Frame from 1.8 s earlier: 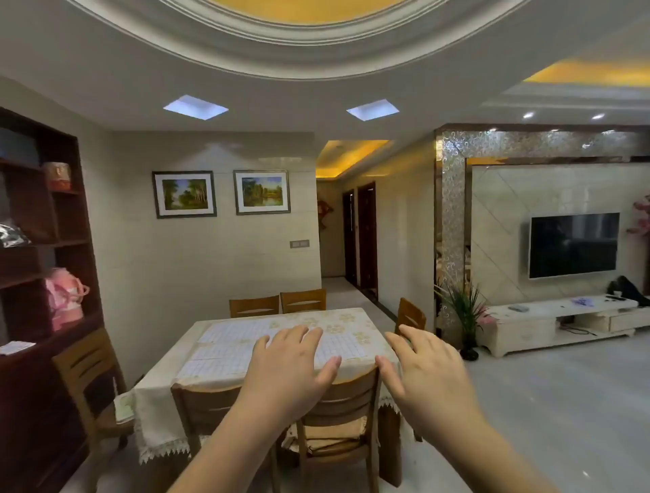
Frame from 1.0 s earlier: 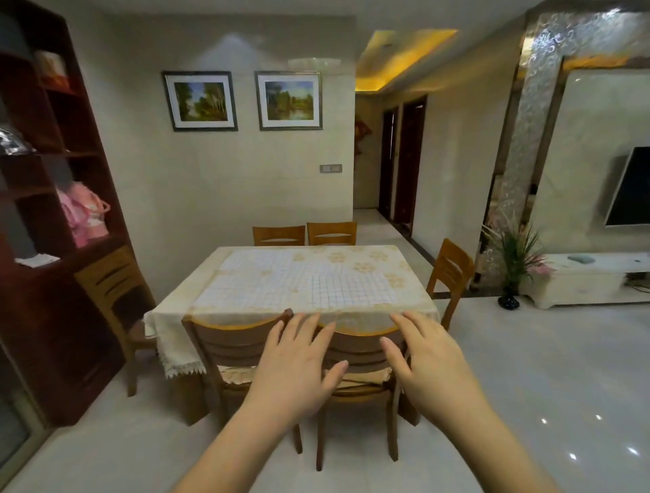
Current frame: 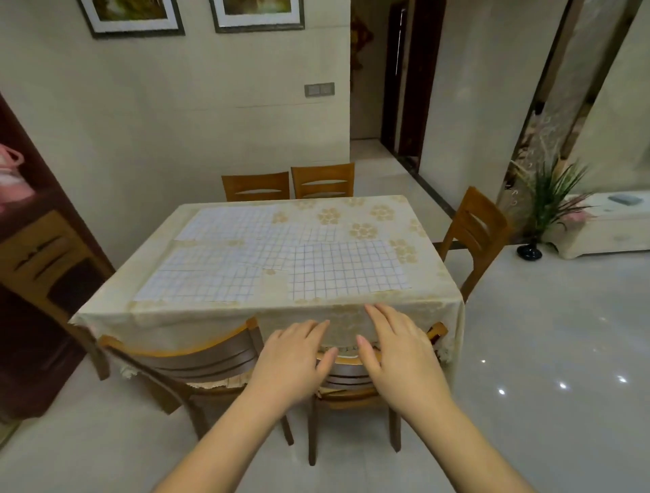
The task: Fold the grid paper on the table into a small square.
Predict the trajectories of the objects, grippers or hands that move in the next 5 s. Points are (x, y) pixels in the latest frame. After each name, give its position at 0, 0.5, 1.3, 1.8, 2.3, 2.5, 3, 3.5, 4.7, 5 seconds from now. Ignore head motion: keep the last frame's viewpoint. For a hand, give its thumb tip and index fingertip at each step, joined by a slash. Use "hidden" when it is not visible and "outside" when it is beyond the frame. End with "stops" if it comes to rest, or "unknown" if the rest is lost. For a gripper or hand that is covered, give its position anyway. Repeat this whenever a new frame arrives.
white grid paper: (347, 268) (347, 268) (347, 268) (347, 268) (347, 268) (345, 267) (340, 262) (350, 255) (366, 273) (364, 281)
left hand: (339, 344)/(330, 314) (335, 304)/(329, 285) (286, 279)/(284, 276) (286, 291)/(284, 290) (291, 291)/(287, 299) (290, 284)/(287, 290) (296, 257)/(297, 259) (330, 243)/(329, 240) (396, 269)/(395, 265) (350, 279)/(345, 280)
right hand: (358, 332)/(367, 301) (351, 298)/(356, 276) (299, 278)/(305, 266) (303, 287)/(304, 275) (316, 278)/(318, 267) (321, 277)/(323, 266) (323, 270)/(327, 259) (349, 260)/(353, 252) (407, 261)/(407, 261) (402, 271)/(404, 271)

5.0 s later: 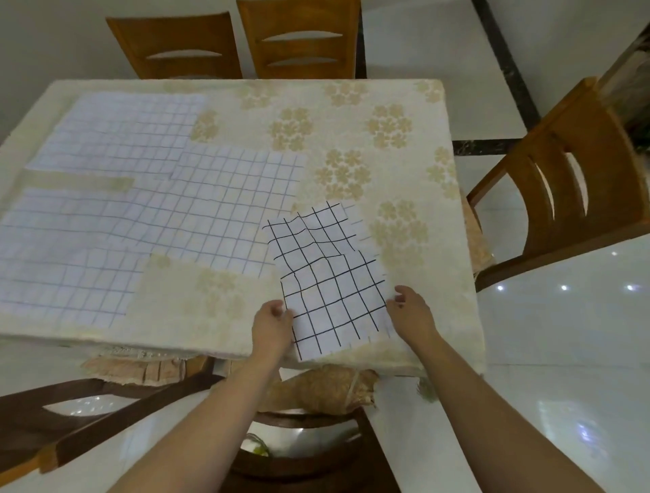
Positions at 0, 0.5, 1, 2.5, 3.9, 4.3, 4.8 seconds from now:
white grid paper: (327, 278) (328, 281) (326, 294) (218, 345) (235, 315) (251, 312) (260, 314)
left hand: (288, 307)/(281, 300) (293, 308)/(286, 311) (282, 319)/(273, 314) (171, 302)/(185, 300) (181, 261)/(183, 256) (177, 244)/(178, 245) (193, 281)/(203, 275)
right hand: (387, 299)/(394, 288) (384, 308)/(394, 315) (372, 337)/(386, 327) (235, 324)/(242, 293) (285, 269)/(302, 275) (330, 279)/(329, 280) (315, 277)/(312, 269)

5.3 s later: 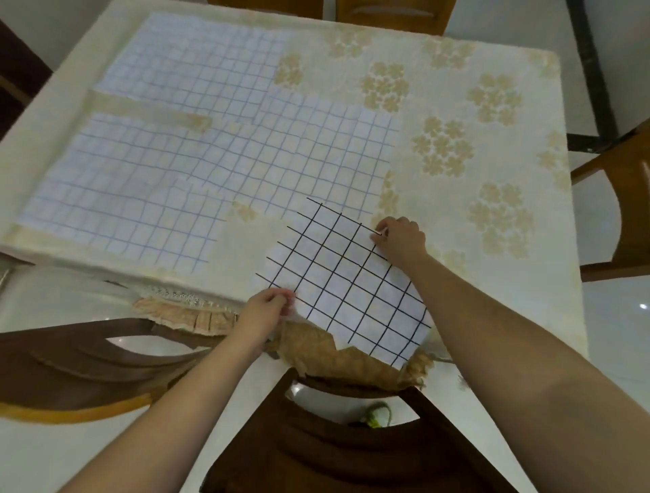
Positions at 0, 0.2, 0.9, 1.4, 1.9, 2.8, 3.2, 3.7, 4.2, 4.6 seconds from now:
white grid paper: (346, 282) (347, 282) (360, 278) (366, 277) (353, 258) (352, 277) (355, 276) (357, 278) (375, 282) (391, 283)
left hand: (281, 296)/(294, 294) (292, 313)/(298, 317) (324, 322)/(322, 319) (298, 281)/(300, 280) (279, 232)/(282, 232) (299, 274)/(297, 278) (298, 293)/(294, 288) (298, 290)/(296, 287) (340, 278)/(339, 280) (390, 307)/(387, 309)
right hand: (372, 234)/(379, 230) (367, 233)/(378, 230) (391, 226)/(404, 241) (415, 225)/(412, 243) (428, 221)/(422, 232) (402, 318)/(400, 321) (406, 320)/(411, 322) (398, 326)/(403, 324) (401, 330)/(406, 320) (400, 334)/(404, 323)

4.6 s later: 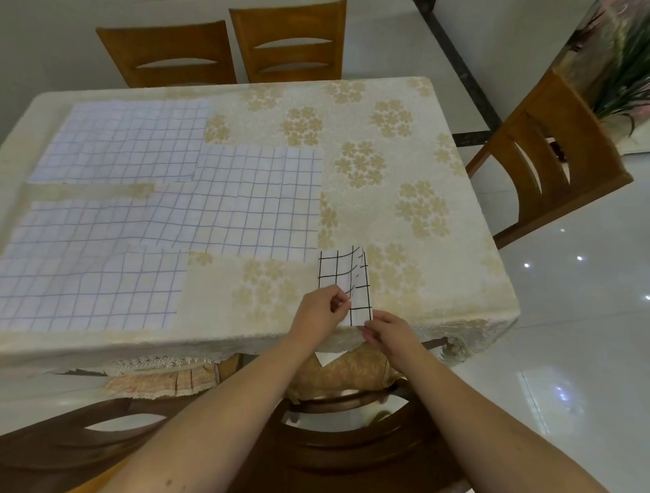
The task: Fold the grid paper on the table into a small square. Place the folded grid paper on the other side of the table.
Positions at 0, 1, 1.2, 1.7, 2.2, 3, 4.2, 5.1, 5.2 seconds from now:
white grid paper: (344, 283) (346, 286) (347, 288) (346, 308) (352, 325) (377, 321) outside outside outside
left hand: (347, 301)/(346, 304) (346, 314)/(353, 314) (325, 309)/(329, 315) (332, 331)/(325, 336) (324, 332)/(316, 322) (338, 314)/(343, 311) (516, 463)/(522, 490) outside outside
right hand: (365, 325)/(367, 315) (361, 311)/(368, 312) (363, 319)/(371, 313) (352, 346)/(351, 339) (378, 305)/(377, 304) (415, 308)/(406, 309) outside outside outside

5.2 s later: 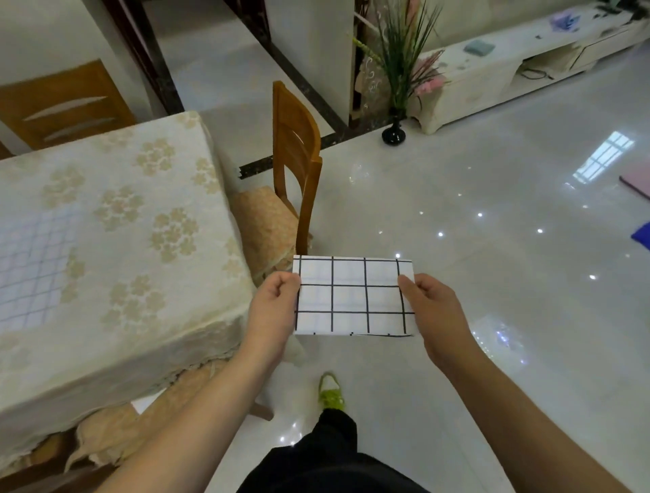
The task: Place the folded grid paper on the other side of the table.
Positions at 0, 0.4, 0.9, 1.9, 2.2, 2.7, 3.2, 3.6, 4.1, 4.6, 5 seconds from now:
white grid paper: (353, 296) (351, 207) (374, 152) (383, 63) (362, 49) (333, 31) (301, 20) (254, 24) (215, 36) (182, 46) (164, 67)
left hand: (295, 277)/(304, 287) (301, 191)/(311, 199) (332, 135)/(340, 143) (351, 57)/(355, 64) (332, 46)/(337, 54) (307, 27)/(312, 34) (279, 20)/(284, 22) (236, 29)/(243, 32) (200, 43)/(208, 47) (178, 54)/(185, 54) (167, 75)/(175, 76)
right hand: (402, 277)/(398, 296) (393, 191)/(390, 206) (408, 139)/(405, 153) (403, 47)/(404, 60) (380, 35)/(381, 44) (344, 19)/(344, 26) (307, 12)/(309, 14) (254, 12)/(258, 16) (211, 26)/(215, 31) (172, 39)/(176, 44) (146, 60)/(151, 69)

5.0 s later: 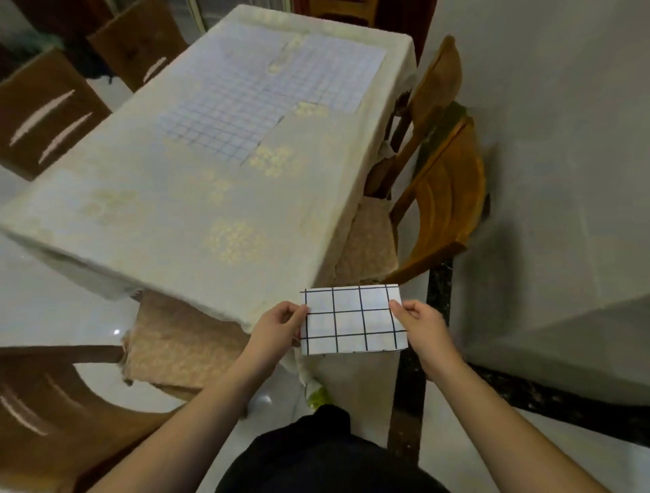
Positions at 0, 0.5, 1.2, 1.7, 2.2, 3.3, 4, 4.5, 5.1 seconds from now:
white grid paper: (352, 319) (315, 279) (293, 270) stops
left hand: (304, 306)/(305, 320) (274, 293)/(277, 299) (273, 299)/(270, 299) (273, 302)/(269, 300) (293, 286)/(269, 274) (299, 293)/(260, 284) (270, 321)/(240, 323) outside outside
right hand: (390, 299)/(388, 305) (344, 253)/(341, 255) (303, 243)/(304, 240) (300, 241)/(299, 238) (289, 256)/(274, 245) (294, 260)/(276, 242) (266, 294)/(249, 288) (217, 485)/(211, 460) outside

